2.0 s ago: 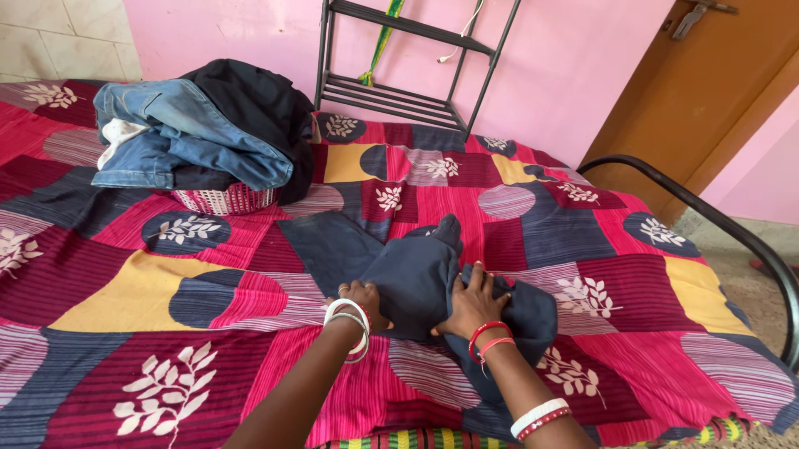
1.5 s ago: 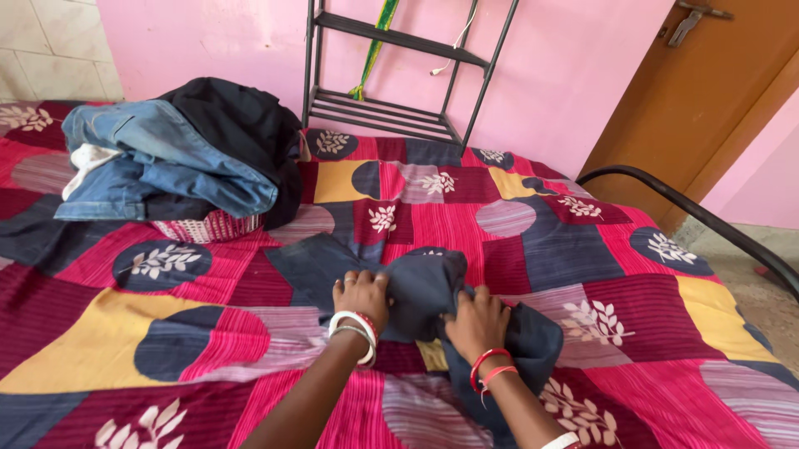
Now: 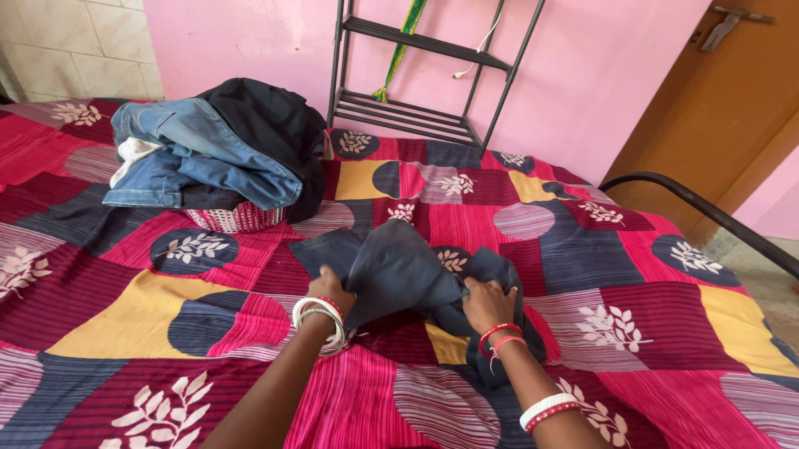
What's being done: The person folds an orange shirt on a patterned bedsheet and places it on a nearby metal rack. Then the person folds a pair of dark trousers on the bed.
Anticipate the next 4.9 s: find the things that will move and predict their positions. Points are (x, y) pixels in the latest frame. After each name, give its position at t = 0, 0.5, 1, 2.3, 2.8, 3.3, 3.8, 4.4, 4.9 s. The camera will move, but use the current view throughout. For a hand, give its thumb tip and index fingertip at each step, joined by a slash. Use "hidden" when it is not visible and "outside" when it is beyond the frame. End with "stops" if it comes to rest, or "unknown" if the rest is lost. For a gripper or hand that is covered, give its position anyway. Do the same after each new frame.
dark navy trousers: (431, 287) (440, 296) (440, 314) (416, 307) (415, 270) (437, 318) (440, 314) (444, 314) (445, 325)
left hand: (356, 293)/(326, 272) (355, 228)/(348, 224) (382, 288)/(354, 270) (316, 278)/(321, 270) (316, 278)/(328, 258) (370, 320)/(357, 305) (370, 313)/(361, 297) (364, 273)/(365, 270) (384, 321)/(396, 308)
right hand: (467, 296)/(467, 282) (498, 244)/(500, 247) (493, 317)/(493, 294) (441, 320)/(464, 298) (496, 273)/(485, 246) (493, 348)/(472, 319) (484, 358)/(467, 320) (491, 338)/(480, 297) (504, 366)/(512, 301)

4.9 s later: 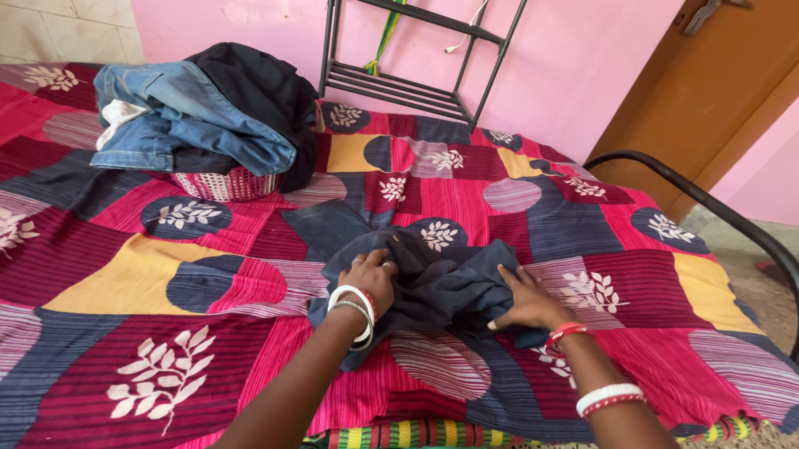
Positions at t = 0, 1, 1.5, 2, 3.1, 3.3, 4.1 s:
dark navy trousers: (439, 287) (409, 266) (407, 276) (419, 280) (371, 269) (372, 268) (379, 270)
left hand: (382, 281)/(393, 271) (394, 256)/(347, 253) (379, 268)/(328, 268) (392, 281)/(373, 276) (356, 281)/(331, 260) (349, 273)/(327, 259) (378, 244)/(367, 218)
right hand: (495, 325)/(503, 266) (398, 260)/(434, 221) (421, 284)/(449, 230) (441, 293)/(445, 276) (390, 309)/(397, 293) (398, 296)/(391, 297) (393, 272)/(388, 272)

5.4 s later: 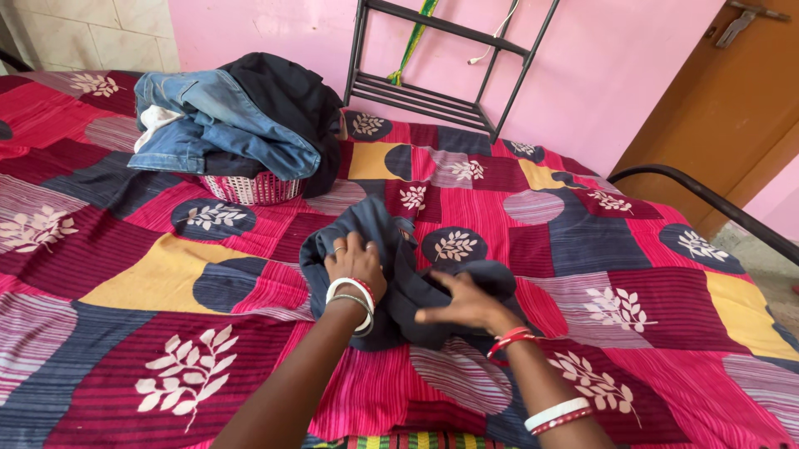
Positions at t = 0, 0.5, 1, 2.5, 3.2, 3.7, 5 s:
dark navy trousers: (402, 281) (403, 285) (444, 249) (449, 301) (462, 226) (440, 271) (444, 281)
left hand: (377, 270)/(368, 253) (377, 265)/(363, 246) (429, 271)/(405, 256) (405, 288)/(365, 268) (408, 210)/(380, 191) (396, 289)/(386, 262) (380, 288)/(357, 268)
right hand: (424, 320)/(437, 278) (409, 328)/(423, 309) (506, 235)/(502, 208) (467, 349)/(476, 305) (528, 245)/(531, 209) (476, 302)/(483, 265) (406, 300)/(422, 266)

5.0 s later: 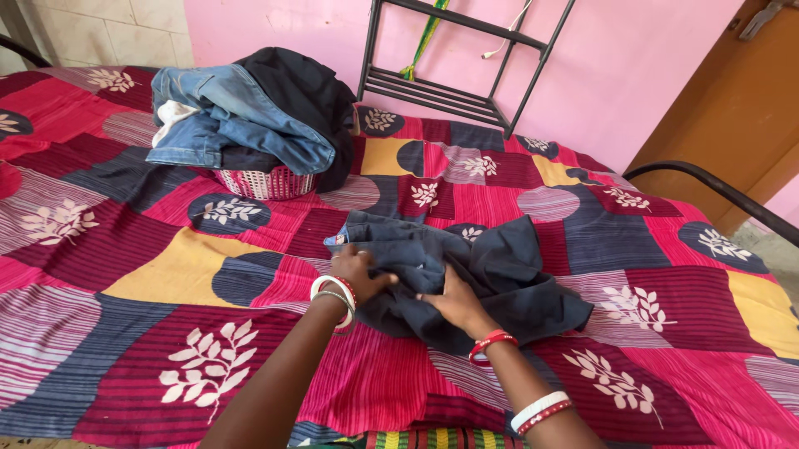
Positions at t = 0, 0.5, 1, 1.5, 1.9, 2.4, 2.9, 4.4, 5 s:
dark navy trousers: (456, 274) (454, 280) (428, 275) (440, 274) (452, 280) (451, 284) (454, 297) (434, 295) (430, 289)
left hand: (392, 281)/(368, 261) (380, 241)/(345, 240) (306, 247)/(279, 223) (390, 261)/(355, 261) (384, 288)/(344, 281) (377, 274)/(358, 265) (383, 306)/(391, 302) (370, 257)/(366, 238) (369, 255)/(337, 234)
right hand: (418, 293)/(433, 259) (412, 313)/(381, 276) (456, 347)/(442, 289) (489, 302)/(483, 287) (579, 319)/(570, 297) (505, 306)/(499, 293) (521, 306)/(521, 292) (456, 255)/(448, 252) (446, 272)/(463, 234)

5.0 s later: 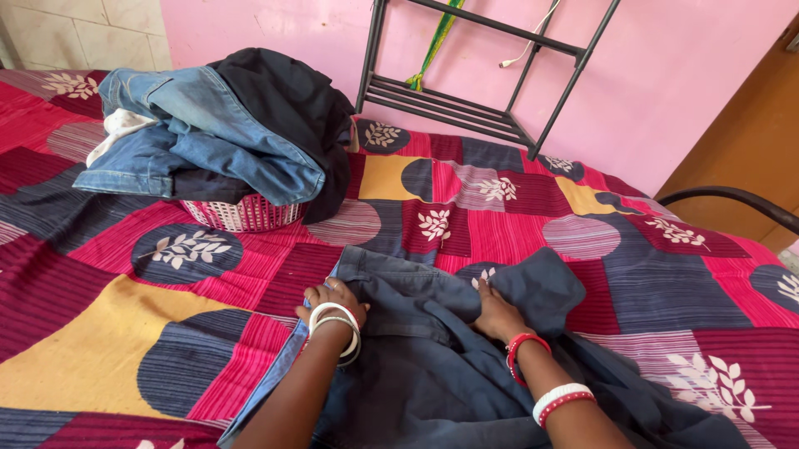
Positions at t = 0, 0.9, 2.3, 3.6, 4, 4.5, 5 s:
dark navy trousers: (443, 349) (436, 360) (463, 353) (481, 365) (474, 353) (469, 335) (468, 292)
left hand: (367, 305)/(327, 277) (388, 326)/(367, 299) (476, 405)/(455, 376) (404, 444)/(414, 399) (373, 374)/(355, 344) (368, 292)/(370, 286) (398, 235)/(379, 204)
right hand: (463, 327)/(483, 278) (456, 324)/(456, 303) (588, 417)/(590, 400) outside/(552, 428) (565, 408)/(562, 400) (569, 356)/(573, 350) (535, 277)/(559, 253)

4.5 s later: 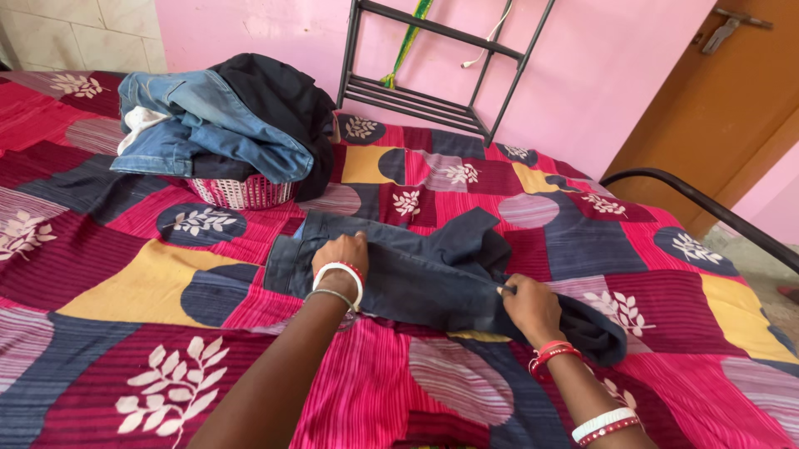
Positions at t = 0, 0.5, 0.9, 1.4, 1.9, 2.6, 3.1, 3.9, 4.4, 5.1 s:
dark navy trousers: (431, 277) (432, 251) (432, 261) (443, 250) (441, 249) (444, 305) (436, 294) (417, 321) (417, 316) (414, 309)
left hand: (353, 246)/(355, 244) (376, 207)/(360, 183) (357, 289)/(362, 253) (358, 249)/(364, 242) (348, 231)/(360, 221) (328, 337)/(335, 302) (319, 280)/(326, 270) (365, 314)/(363, 296) (345, 290)/(349, 280) (343, 278)/(321, 251)
right hand: (504, 290)/(508, 287) (484, 238)/(502, 219) (458, 275)/(467, 268) (420, 285)/(463, 254) (497, 273)/(487, 257) (500, 334)/(487, 287) (498, 324)/(480, 298) (424, 306)/(419, 296) (420, 321)/(421, 299) (431, 281)/(431, 256)

